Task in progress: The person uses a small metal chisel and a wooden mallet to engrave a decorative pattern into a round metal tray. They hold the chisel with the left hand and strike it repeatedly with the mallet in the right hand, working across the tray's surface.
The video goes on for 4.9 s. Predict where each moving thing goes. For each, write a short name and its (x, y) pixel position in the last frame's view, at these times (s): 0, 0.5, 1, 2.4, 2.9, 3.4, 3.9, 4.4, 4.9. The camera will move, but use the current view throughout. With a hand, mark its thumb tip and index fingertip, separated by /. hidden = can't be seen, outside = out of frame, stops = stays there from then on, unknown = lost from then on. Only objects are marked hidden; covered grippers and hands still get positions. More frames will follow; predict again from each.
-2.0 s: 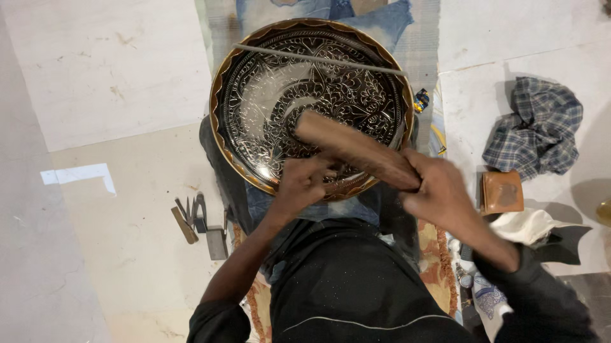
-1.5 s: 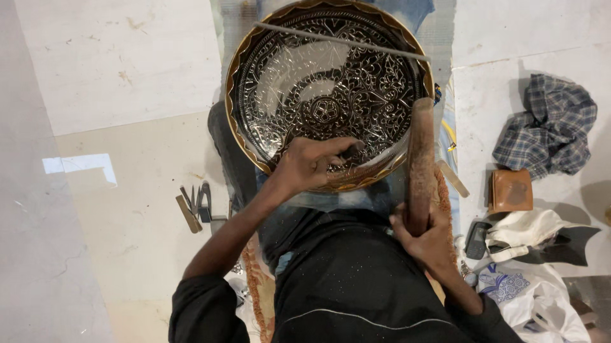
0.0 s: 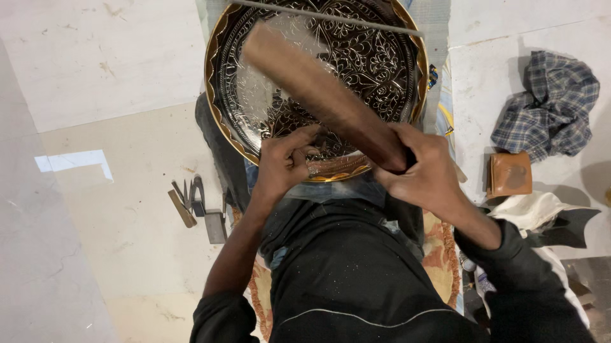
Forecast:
wooden mallet stick: (327, 97) (306, 120) (308, 122) (305, 105) (307, 117) (327, 71) (317, 64) (304, 84) (311, 124)
small metal chisel: (317, 136) (310, 147) (309, 149) (317, 146) (315, 147) (321, 141) (320, 137) (318, 137) hidden
left hand: (300, 152)/(319, 126) (302, 151)/(317, 133) (304, 161)/(304, 158) (299, 152)/(316, 134) (305, 165)/(318, 137) (305, 147)/(322, 129) (300, 151)/(314, 135) (300, 146)/(316, 127) (303, 141)/(318, 138)
right hand: (380, 168)/(384, 135) (383, 165)/(388, 135) (389, 168)/(392, 140) (385, 161)/(396, 136) (384, 166)/(392, 141) (383, 151)/(391, 132) (387, 157)/(396, 129) (385, 153)/(391, 124) (384, 159)/(390, 126)

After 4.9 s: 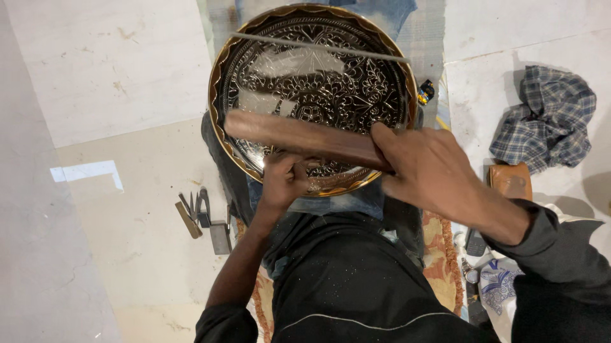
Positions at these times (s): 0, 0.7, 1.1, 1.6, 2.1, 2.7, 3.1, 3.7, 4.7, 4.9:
wooden mallet stick: (311, 139) (306, 138) (307, 97) (319, 82) (308, 123) (402, 143) (348, 121) (318, 86) (315, 126) (317, 126)
small metal chisel: hidden hidden (322, 151) (324, 153) (322, 157) (331, 139) (330, 146) (325, 146) (323, 154) (322, 154)
left hand: (305, 154)/(319, 151) (307, 170)/(306, 168) (306, 174)/(317, 145) (307, 176)/(319, 144) (309, 173)/(309, 166) (314, 149)/(333, 126) (318, 167)/(332, 132) (308, 157)/(323, 141) (312, 169)/(324, 142) (312, 175)/(322, 144)
right hand: (382, 173)/(387, 141) (380, 174)/(387, 143) (381, 169)/(390, 144) (379, 169)/(391, 141) (377, 175)/(386, 150) (383, 203)/(396, 190) (400, 188)/(399, 151) (393, 170)/(406, 148) (394, 174)/(402, 146) (394, 176)/(399, 147)

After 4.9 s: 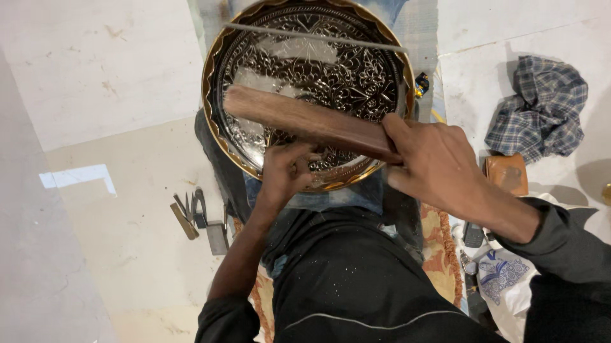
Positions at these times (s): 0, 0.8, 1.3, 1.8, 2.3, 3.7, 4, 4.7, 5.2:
wooden mallet stick: (313, 122) (331, 85) (334, 97) (383, 130) (418, 158) (402, 157) (443, 188) (423, 165) (373, 134)
small metal chisel: (319, 151) (328, 146) (328, 146) (333, 145) (348, 155) (355, 157) (358, 158) (331, 137) (320, 147)
left hand: (309, 172)/(319, 140) (308, 174)/(322, 137) (309, 170)/(323, 142) (314, 152)/(335, 131) (333, 165)/(345, 149) (332, 154)/(360, 151) (335, 165)/(357, 152) (314, 143)/(335, 124) (300, 147)/(323, 131)
right hand: (392, 170)/(396, 140) (393, 168)/(404, 143) (393, 172)/(403, 148) (377, 187)/(396, 182) (394, 191)/(407, 188) (405, 199)/(418, 183) (412, 190)/(421, 182) (386, 200)/(393, 201) (405, 182)/(410, 158)

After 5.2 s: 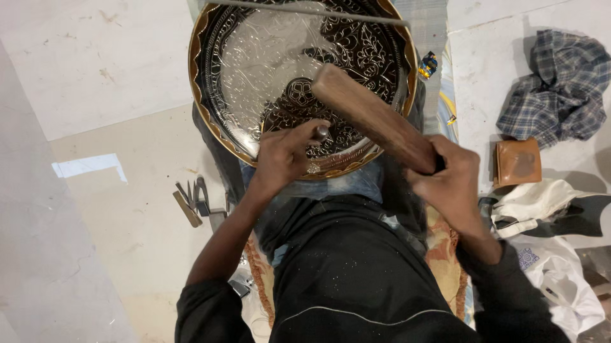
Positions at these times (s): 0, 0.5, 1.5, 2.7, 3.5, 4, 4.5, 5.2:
wooden mallet stick: (377, 119) (385, 106) (347, 118) (326, 112) (336, 113) (344, 119) (503, 159) (350, 90)
small metal chisel: (322, 133) (318, 133) (311, 136) (311, 136) (312, 136) (314, 140) (324, 119) (343, 126)
left hand: (302, 134)/(324, 116) (307, 159)/(311, 135) (301, 146)/(312, 122) (298, 139)/(312, 123) (301, 156)/(311, 127) (301, 159)/(313, 126) (326, 130)/(331, 107) (319, 132)/(338, 115)
right hand: (409, 170)/(416, 145) (446, 161)/(450, 138) (420, 153)/(432, 128) (402, 147)/(413, 123) (407, 151)/(417, 127) (409, 159)/(420, 134) (384, 196)/(397, 180) (405, 163)/(409, 123)

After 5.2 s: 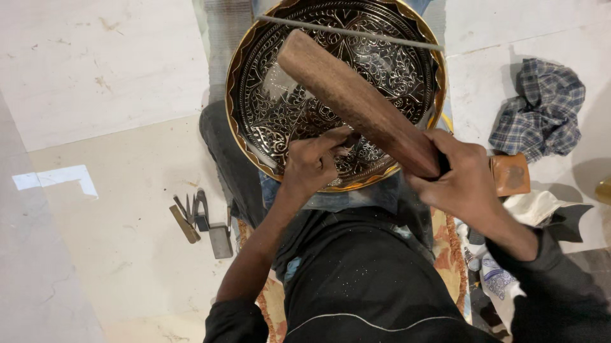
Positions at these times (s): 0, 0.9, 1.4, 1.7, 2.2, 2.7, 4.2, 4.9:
wooden mallet stick: (360, 105) (354, 124) (357, 124) (362, 110) (380, 102) (375, 128) (391, 118) (350, 133)
small metal chisel: (350, 139) (347, 148) (347, 149) (352, 140) (356, 138) (352, 145) (351, 144) (346, 157)
left hand: (326, 145)/(346, 129) (333, 146)/(350, 134) (332, 159)/(348, 135) (331, 153)/(349, 129) (333, 160)/(350, 132) (331, 161)/(348, 137) (333, 158)/(352, 135) (335, 164)/(349, 143)
right hand: (414, 175)/(417, 137) (433, 173)/(437, 139) (427, 169)/(429, 136) (430, 169)/(436, 141) (430, 177)/(434, 146) (438, 183)/(441, 157) (408, 180)/(416, 164) (433, 172)/(432, 140)

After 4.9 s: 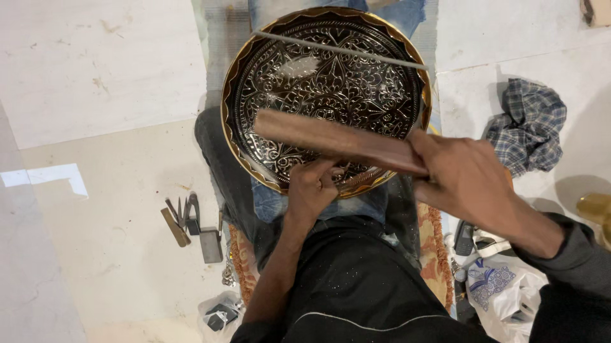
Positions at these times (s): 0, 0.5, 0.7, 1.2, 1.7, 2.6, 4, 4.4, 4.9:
wooden mallet stick: (342, 142) (358, 118) (355, 120) (341, 113) (330, 118) (330, 130) (349, 128) (344, 142) (352, 132)
small metal chisel: (338, 166) (338, 151) (343, 156) (338, 154) (333, 157) (329, 159) (335, 158) (333, 163) (340, 158)
right hand: (421, 183)/(420, 152) (411, 181)/(408, 157) (413, 180)/(407, 150) (415, 163)/(407, 129) (416, 171)/(418, 150) (408, 177)/(414, 146) (412, 183)/(419, 156) (411, 188)/(416, 160) (405, 188)/(414, 165)

